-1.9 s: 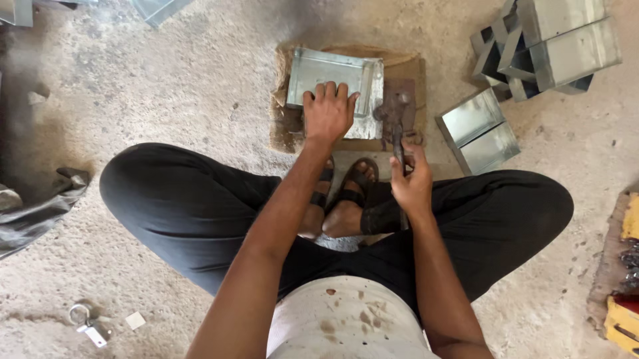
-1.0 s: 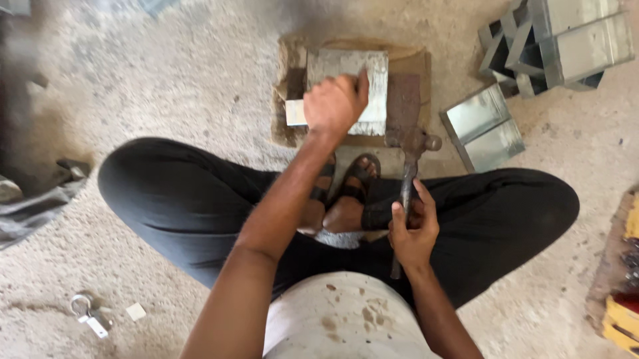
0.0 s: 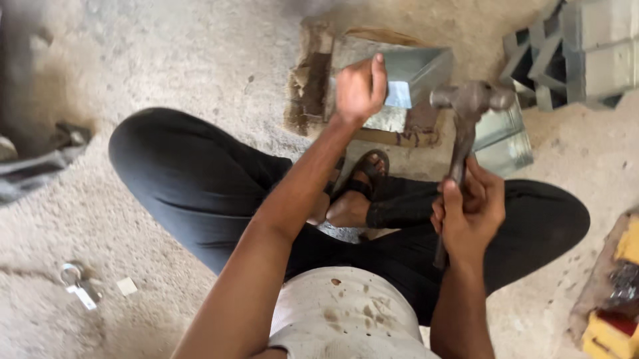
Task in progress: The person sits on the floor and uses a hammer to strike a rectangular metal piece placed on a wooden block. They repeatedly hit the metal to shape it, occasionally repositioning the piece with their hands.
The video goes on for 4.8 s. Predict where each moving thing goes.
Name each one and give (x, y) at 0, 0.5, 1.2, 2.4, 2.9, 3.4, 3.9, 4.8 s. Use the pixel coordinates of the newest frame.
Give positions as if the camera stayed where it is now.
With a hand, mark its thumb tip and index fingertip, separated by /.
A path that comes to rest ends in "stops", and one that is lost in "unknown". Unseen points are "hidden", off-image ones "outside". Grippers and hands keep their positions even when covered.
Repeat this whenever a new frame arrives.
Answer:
ball-peen hammer: (462, 150) (424, 134) (411, 145) (423, 130) (423, 130) (423, 130) (423, 130) (413, 124)
rectangular sheet-metal box: (411, 78) (357, 66) outside stops
rectangular sheet-metal box: (496, 124) (496, 124) (496, 124) (496, 124) (498, 125) (497, 134) (505, 83) (353, 92)
left hand: (381, 55)/(378, 74) (360, 50)/(353, 22) (219, 14)/outside (351, 41)/(341, 21) (366, 45)/(367, 34) (360, 51)/(361, 39) (353, 49)/(355, 38) (352, 66)/(375, 54)
right hand: (446, 180)/(467, 162) (417, 149)/(432, 134) (397, 161)/(415, 140) (452, 115)/(458, 121) (477, 104)/(483, 109) (467, 130)/(472, 128) (521, 70)/(527, 74) (406, 127)/(416, 116)

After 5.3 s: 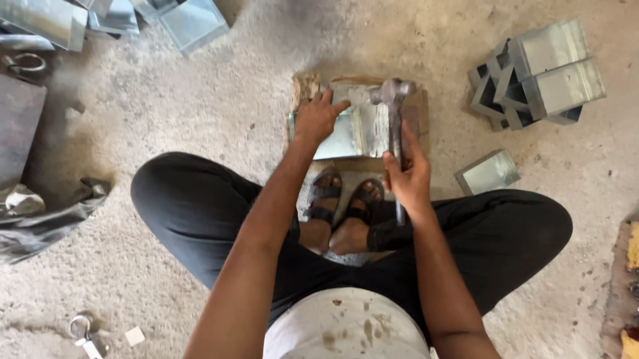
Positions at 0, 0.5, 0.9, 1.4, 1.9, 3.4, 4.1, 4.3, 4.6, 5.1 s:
ball-peen hammer: (396, 135) (396, 144) (456, 135) (432, 135) (415, 144) (376, 123) (446, 142) (419, 159) (402, 160) (404, 158)
rectangular sheet-metal box: (329, 135) (332, 126) (336, 125) (336, 127) (340, 131) (380, 111) (347, 130) (344, 130) (313, 88) (335, 85)
left hand: (330, 117)/(347, 107) (339, 106)/(361, 97) (351, 116)/(353, 110) (349, 120)/(353, 115) (353, 121)/(357, 113) (357, 127)/(352, 106) (330, 116)/(329, 92) (328, 111)/(341, 93) (320, 99)/(312, 60) (311, 100)/(300, 76)
right hand: (386, 158)/(402, 129) (386, 158)/(400, 134) (439, 162)/(460, 138) (418, 161)/(434, 137) (404, 169)/(420, 144) (378, 155)/(385, 135) (437, 159)/(447, 146) (415, 174)/(423, 159) (395, 170)/(410, 156) (391, 169)/(399, 160)

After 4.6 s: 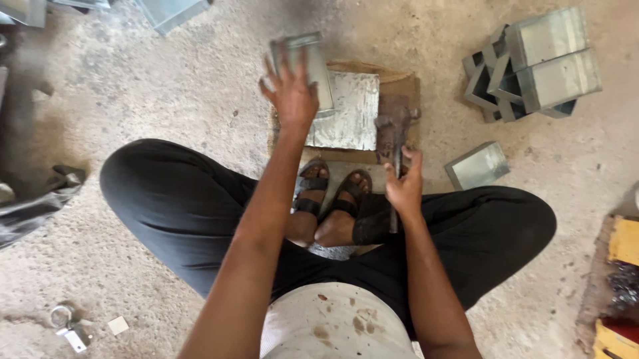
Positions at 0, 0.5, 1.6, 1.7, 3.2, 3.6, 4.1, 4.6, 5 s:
ball-peen hammer: (396, 153) (398, 152) (370, 130) (369, 132) (380, 151) (385, 150) (385, 151) (398, 165) (401, 168)
rectangular sheet-metal box: (303, 75) (327, 70) (360, 84) (356, 82) (294, 119) (270, 136) (344, 83) (323, 117) (321, 112)
left hand: (311, 86)/(301, 44) (302, 85)/(290, 59) (328, 106)/(319, 81) (327, 105)/(317, 78) (347, 103)/(333, 105) (307, 123)/(305, 98) (352, 128)/(361, 98) (358, 97)/(349, 101) (361, 93)/(349, 102)
right hand: (388, 162)/(404, 148) (384, 163)/(392, 153) (367, 140)/(368, 148) (369, 139)/(371, 151) (378, 164)/(386, 147) (383, 163)/(391, 145) (383, 162)/(391, 145) (387, 175)/(405, 153) (394, 189)/(410, 168)

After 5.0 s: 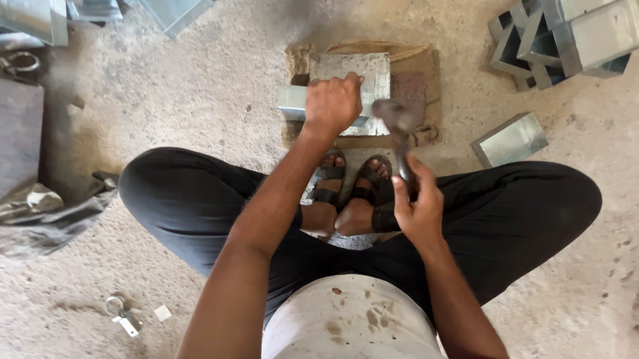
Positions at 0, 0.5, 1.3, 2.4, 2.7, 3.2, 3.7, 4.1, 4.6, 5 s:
ball-peen hammer: (402, 158) (423, 178) (369, 132) (402, 139) (402, 141) (410, 121) (401, 140) (559, 166) (472, 123) (427, 144)
rectangular sheet-metal box: (319, 104) (380, 68) (373, 64) (319, 106) (325, 111) (344, 119) (333, 107) (339, 101) stops
left hand: (360, 80)/(349, 90) (333, 63)/(349, 69) (331, 67)/(340, 61) (337, 82)/(340, 63) (333, 92)/(341, 83) (333, 98)/(357, 82) (335, 96)/(362, 80) (356, 91)/(357, 88) (357, 91)/(357, 91) (355, 90)/(358, 83)
right hand: (397, 180)/(412, 157) (414, 211)/(435, 187) (373, 160)/(378, 135) (398, 154)/(405, 135) (398, 154)/(407, 136) (401, 142)/(410, 123) (395, 148)/(405, 129) (493, 189)/(548, 182) (452, 157)/(473, 131) (416, 172)/(432, 151)

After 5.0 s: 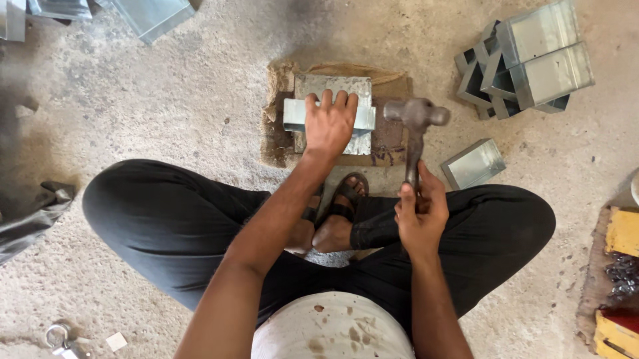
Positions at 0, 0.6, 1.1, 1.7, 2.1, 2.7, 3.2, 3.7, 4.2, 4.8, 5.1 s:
ball-peen hammer: (413, 160) (470, 175) (391, 130) (387, 152) (403, 158) (455, 151) (403, 139) (388, 159) (382, 155) (394, 172) (401, 188)
rectangular sheet-metal box: (329, 118) (374, 95) (375, 98) (376, 92) (380, 96) (331, 111) (327, 109) (322, 121) (321, 110) (319, 130) (363, 98)
left hand: (341, 106)/(344, 100) (342, 110)/(339, 88) (348, 112)/(343, 91) (348, 107)/(341, 84) (351, 109)/(342, 84) (347, 99)/(348, 90) (338, 103)/(340, 90) (335, 101)/(338, 87) (347, 113)/(328, 131) (351, 97)/(331, 114) (328, 96)/(329, 97)
right hand: (404, 186)/(418, 166) (436, 209)/(468, 197) (382, 163)/(390, 139) (393, 180)/(398, 162) (395, 187)/(403, 168) (433, 188)/(453, 170) (398, 161)/(410, 142) (384, 171)/(390, 154) (376, 160)/(389, 141) (386, 188)/(399, 168) (396, 218)/(413, 195)

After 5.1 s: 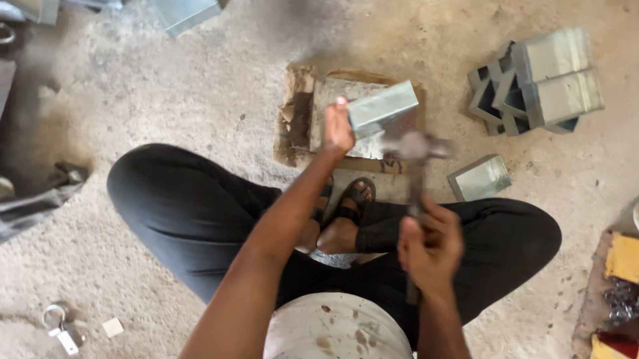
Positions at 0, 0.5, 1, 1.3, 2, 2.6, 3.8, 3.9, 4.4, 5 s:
ball-peen hammer: (415, 194) (406, 168) (397, 170) (395, 171) (412, 154) (395, 147) (392, 158) (390, 158) (395, 149) (368, 157)
rectangular sheet-metal box: (382, 109) (391, 111) (382, 107) (320, 102) (337, 129) (343, 132) (317, 110) (317, 107) (367, 88) (359, 89)
left hand: (350, 103)/(349, 105) (352, 104)/(362, 106) (345, 107)/(354, 117) (356, 114)/(350, 111) (318, 118)/(320, 81) (323, 116)/(330, 75) (293, 91)/(272, 82) (301, 98)/(277, 76) (338, 105)/(343, 86) (337, 103)/(337, 73)
right hand: (409, 222)/(426, 202) (409, 200)/(420, 181) (398, 196)/(405, 176) (390, 183)/(400, 163) (407, 170)/(421, 154) (392, 163)/(400, 154) (378, 161)/(399, 147) (379, 166)/(386, 155) (390, 165)/(389, 168) (367, 163)/(365, 169)

